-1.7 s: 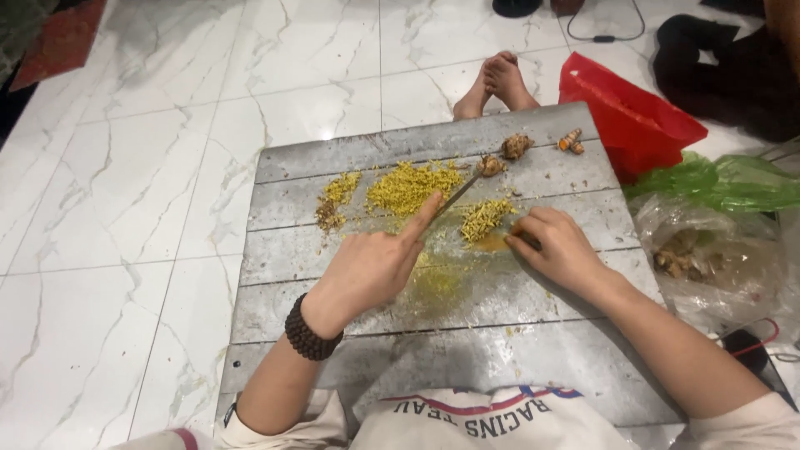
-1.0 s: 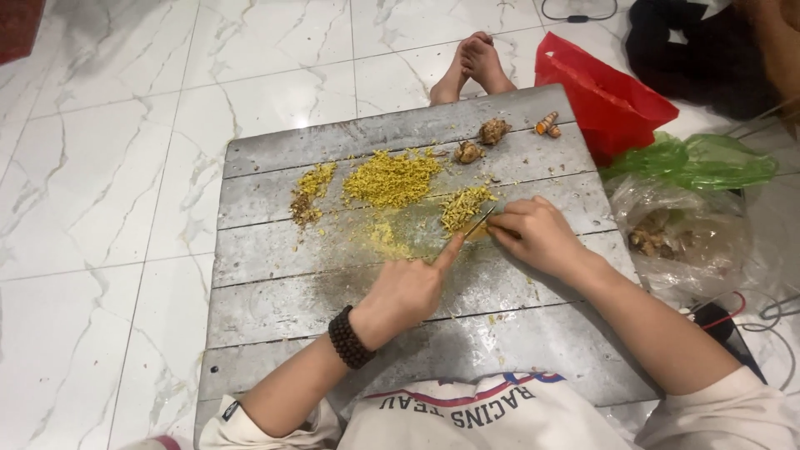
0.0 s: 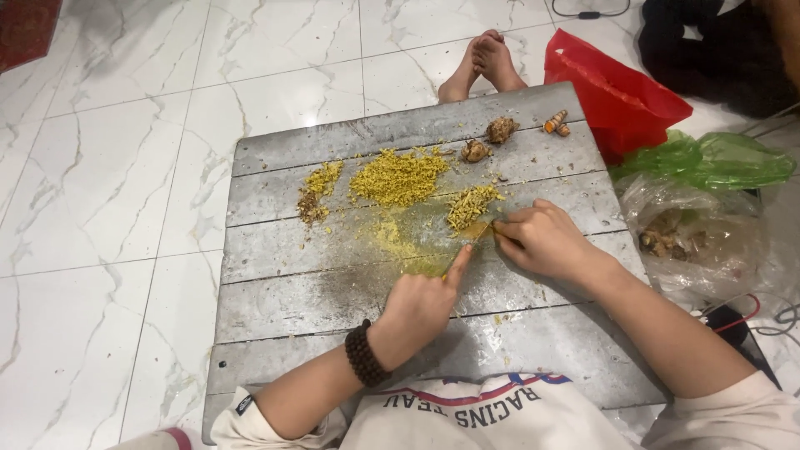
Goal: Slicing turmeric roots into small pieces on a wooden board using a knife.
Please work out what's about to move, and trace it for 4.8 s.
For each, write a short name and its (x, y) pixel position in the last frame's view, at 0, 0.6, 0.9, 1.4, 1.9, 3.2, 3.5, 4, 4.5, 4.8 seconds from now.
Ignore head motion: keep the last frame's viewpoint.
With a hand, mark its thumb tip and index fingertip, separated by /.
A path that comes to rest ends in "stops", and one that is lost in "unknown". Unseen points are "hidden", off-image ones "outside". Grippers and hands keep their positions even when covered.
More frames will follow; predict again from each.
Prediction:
right hand: (501, 239)/(501, 234) (505, 243)/(501, 236) (504, 241)/(499, 231) (502, 245)/(500, 235) (505, 248)/(502, 240) (513, 260)/(505, 238) (514, 256)/(508, 240) (513, 258)/(507, 241) (501, 234)/(499, 226) (500, 236)/(502, 230)

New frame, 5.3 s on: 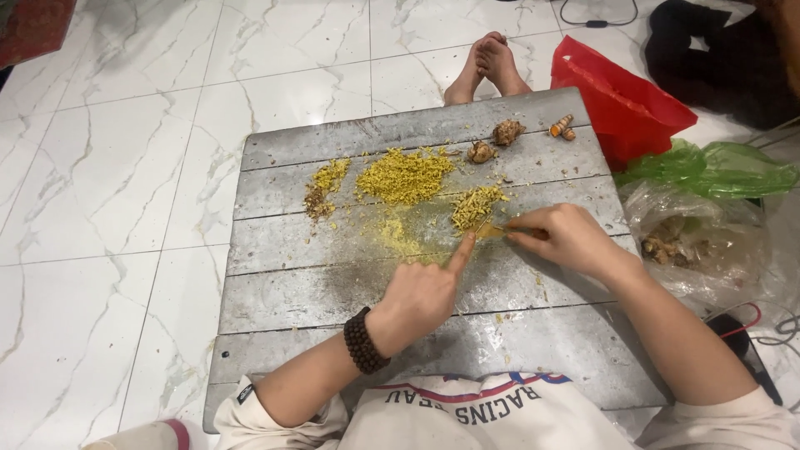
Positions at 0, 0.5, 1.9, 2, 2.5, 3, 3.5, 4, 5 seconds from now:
left hand: (439, 276)/(469, 235) (443, 285)/(475, 246) (450, 287)/(481, 248) (451, 284)/(478, 244) (452, 284)/(477, 241) (453, 282)/(474, 240) (453, 285)/(475, 239) (452, 283)/(478, 241) (447, 280)/(472, 243)
right hand: (517, 242)/(509, 229) (515, 255)/(508, 238) (515, 257)/(509, 242) (514, 258)/(508, 241) (510, 256)/(504, 232) (512, 247)/(508, 232) stops

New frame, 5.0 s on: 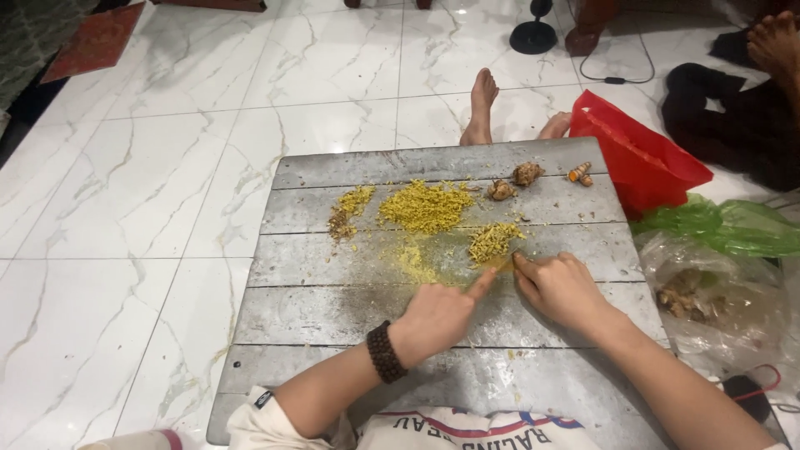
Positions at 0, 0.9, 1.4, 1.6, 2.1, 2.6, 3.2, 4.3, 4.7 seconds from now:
kitchen knife: (500, 264) (501, 266) (497, 244) (450, 201) (373, 174) (379, 165) (383, 167) (549, 287) (541, 300)
left hand: (461, 306)/(487, 272) (457, 313)/(490, 274) (455, 292)/(484, 249) (423, 250)/(441, 194) (367, 243)/(349, 186) (371, 210)/(362, 169) (371, 207)/(367, 164) (486, 325)/(526, 281) (488, 323)/(526, 295)
right hand: (523, 276)/(519, 264) (533, 270)/(528, 261) (529, 245)/(525, 238) (531, 245)/(526, 240) (537, 241)/(537, 237) (538, 246)/(530, 227) (535, 248)/(524, 237) (535, 255)/(525, 242) (562, 230)/(554, 218)

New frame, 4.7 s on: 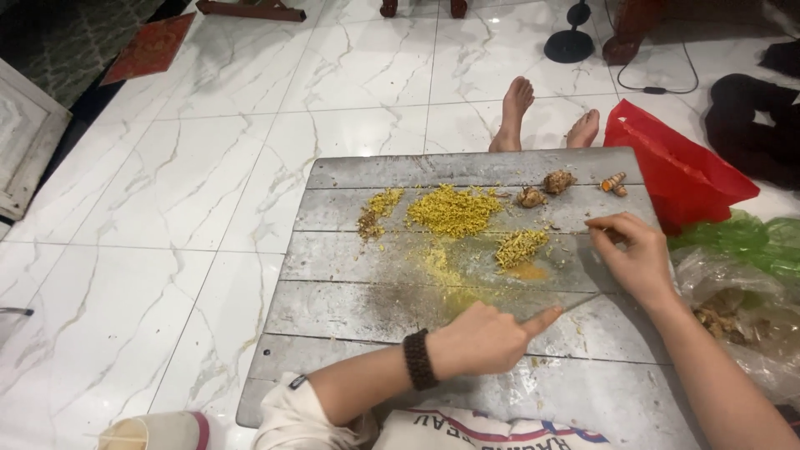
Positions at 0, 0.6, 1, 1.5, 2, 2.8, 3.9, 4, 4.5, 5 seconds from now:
kitchen knife: (571, 306) (527, 256) (543, 276) (529, 265) (525, 260) (534, 264) (535, 269) stops
left hand: (515, 327)/(556, 301) (492, 291)/(515, 260) (499, 313)/(525, 282) (493, 319)/(518, 278) (489, 305)/(513, 268) (494, 306)/(517, 271) (493, 311)/(525, 275) (492, 311)/(523, 273) (493, 310)/(524, 276) (492, 303)/(519, 273)
right hand: (595, 237)/(587, 223) (559, 273)/(551, 262) (573, 251)/(571, 243) (573, 250)/(574, 245) (572, 254)/(573, 249) (555, 277)/(558, 273) (551, 286)/(548, 276) stops

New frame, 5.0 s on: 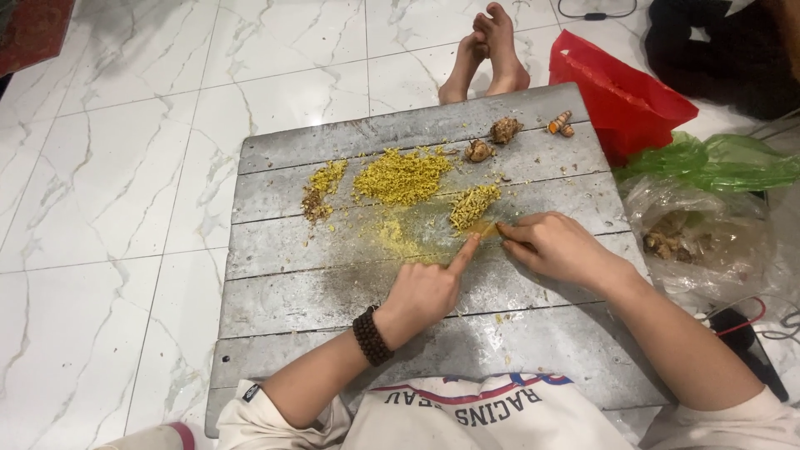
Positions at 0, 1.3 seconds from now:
kitchen knife: (484, 234) (454, 212)
left hand: (451, 272)/(474, 237) (437, 263)/(449, 223)
right hand: (507, 246)/(504, 237) (496, 240)/(489, 221)

